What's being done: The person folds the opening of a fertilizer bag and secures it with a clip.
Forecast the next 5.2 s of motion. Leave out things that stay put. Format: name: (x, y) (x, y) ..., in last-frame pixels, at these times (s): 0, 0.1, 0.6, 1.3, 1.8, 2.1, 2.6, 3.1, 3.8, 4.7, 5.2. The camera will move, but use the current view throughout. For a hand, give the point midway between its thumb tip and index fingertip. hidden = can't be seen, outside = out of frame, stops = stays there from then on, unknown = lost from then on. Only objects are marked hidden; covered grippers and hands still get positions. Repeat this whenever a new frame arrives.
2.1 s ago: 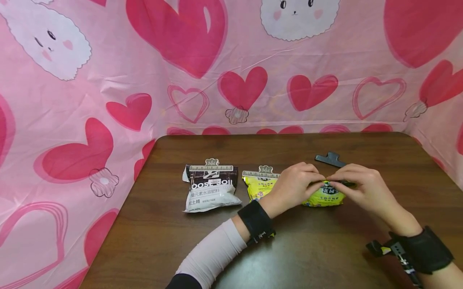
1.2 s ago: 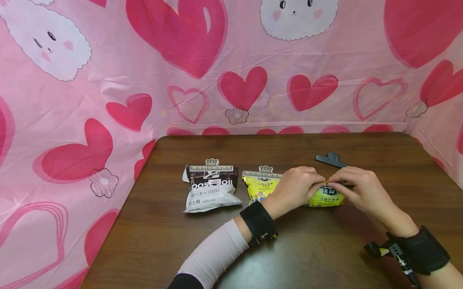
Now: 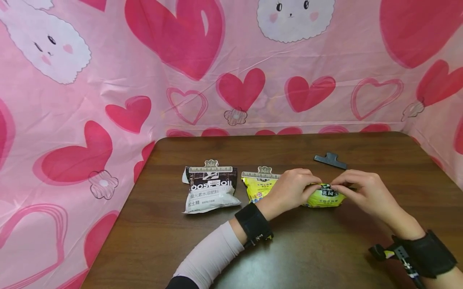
left hand: (321, 187) (320, 187) (320, 186) (312, 184) stops
right hand: (332, 189) (331, 188) (332, 188) (339, 189) (341, 189) (345, 188) (346, 188) (345, 186) (342, 167) (328, 156) (330, 158)

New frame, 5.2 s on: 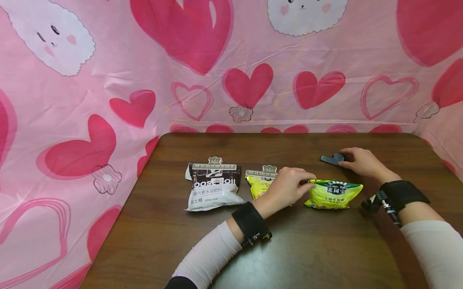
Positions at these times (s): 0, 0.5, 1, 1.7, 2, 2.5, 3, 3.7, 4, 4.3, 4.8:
black plastic bag clip: (336, 161) (337, 161) (337, 163) (341, 161) (344, 160) (346, 157) (349, 160) (350, 173) (347, 178) (345, 183) (342, 186)
right hand: (338, 159) (339, 161) (340, 160) (342, 156) (344, 154) (348, 154) (353, 158) (354, 174) (350, 180) (344, 184) (343, 187)

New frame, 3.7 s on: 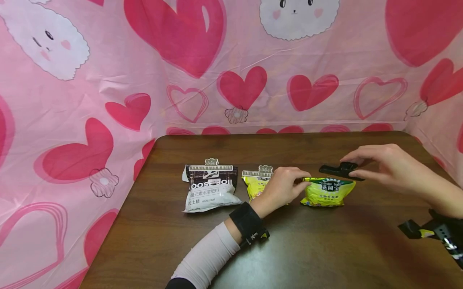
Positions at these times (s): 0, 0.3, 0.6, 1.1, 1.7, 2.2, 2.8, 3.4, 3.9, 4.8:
black plastic bag clip: (342, 171) (340, 176) (338, 181) (335, 184) (333, 185) (332, 184) (332, 184) (332, 182) (334, 182) (331, 169)
left hand: (310, 182) (310, 183) (311, 186) (312, 189) (311, 188) (311, 188) (310, 188) (312, 185) (316, 184) (312, 173)
right hand: (347, 172) (342, 177) (337, 182) (337, 185) (334, 184) (333, 184) (333, 184) (336, 184) (345, 190) (342, 174)

